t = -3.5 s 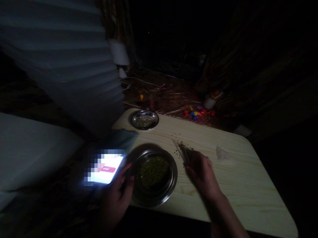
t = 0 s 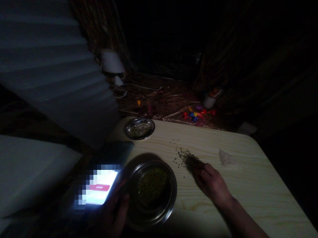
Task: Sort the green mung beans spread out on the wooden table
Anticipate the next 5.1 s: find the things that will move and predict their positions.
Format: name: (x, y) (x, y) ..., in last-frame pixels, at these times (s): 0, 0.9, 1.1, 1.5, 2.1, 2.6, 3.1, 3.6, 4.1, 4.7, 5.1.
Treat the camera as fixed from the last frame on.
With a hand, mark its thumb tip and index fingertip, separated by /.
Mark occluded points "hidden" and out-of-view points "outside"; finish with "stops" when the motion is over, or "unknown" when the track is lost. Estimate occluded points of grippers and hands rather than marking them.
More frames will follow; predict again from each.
clear plastic scoop: (193, 164) (194, 167) (194, 168) (195, 169) (187, 161) (180, 154) (184, 158) (186, 160) (191, 166) (187, 167) (184, 164)
right hand: (197, 175)/(193, 175) (199, 179)/(194, 177) (201, 180)/(195, 178) (203, 183)/(198, 180) unknown

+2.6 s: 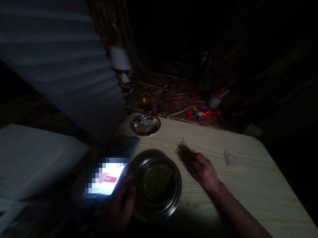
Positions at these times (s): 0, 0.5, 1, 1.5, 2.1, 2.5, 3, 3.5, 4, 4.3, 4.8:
clear plastic scoop: (184, 151) (188, 156) (191, 158) (195, 164) (191, 164) (189, 162) (197, 168) (201, 173) (200, 173) (205, 178) (208, 180)
small pile of loose mung beans: (185, 152) (190, 155) (191, 156) (193, 158) (193, 157) (193, 157) (193, 157) stops
right hand: (189, 162)/(186, 162) (193, 169)/(188, 166) (195, 173)/(190, 169) (199, 179)/(193, 174) (196, 178)/(191, 174) (194, 176)/(188, 172) (203, 183)/(196, 175) (206, 186)/(199, 177) (206, 186)/(199, 177) (211, 192)/(204, 183) (215, 197)/(207, 186)

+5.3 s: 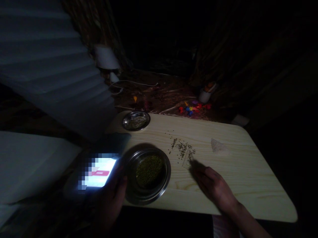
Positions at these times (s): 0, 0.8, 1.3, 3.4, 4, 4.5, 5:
clear plastic scoop: (191, 164) (192, 160) (211, 153) (186, 150) (184, 152) (179, 150) (170, 150)
left hand: (124, 176)/(120, 167) (128, 175)/(125, 169) (130, 173)/(125, 167) (126, 177)/(122, 173) stops
right hand: (198, 178)/(190, 170) (203, 175)/(196, 173) (218, 162)/(215, 159) (194, 156)/(191, 155) (194, 159)/(190, 158) (188, 161)/(183, 159) (178, 159)/(175, 160)

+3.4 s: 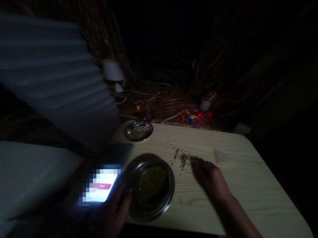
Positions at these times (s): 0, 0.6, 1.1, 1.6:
clear plastic scoop: (189, 161) (187, 163) (182, 161) (173, 162)
right hand: (198, 168)/(194, 166) (198, 171)/(194, 169) (191, 173)/(186, 171) (181, 171)/(178, 172)

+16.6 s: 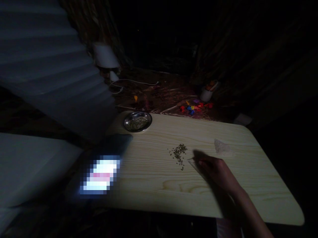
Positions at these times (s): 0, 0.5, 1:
clear plastic scoop: (196, 165) (192, 172) (183, 181)
large steel bowl of mung beans: hidden (170, 226) (161, 229)
right hand: (200, 165)/(196, 164) (196, 171)/(192, 169) (185, 178)/(181, 178)

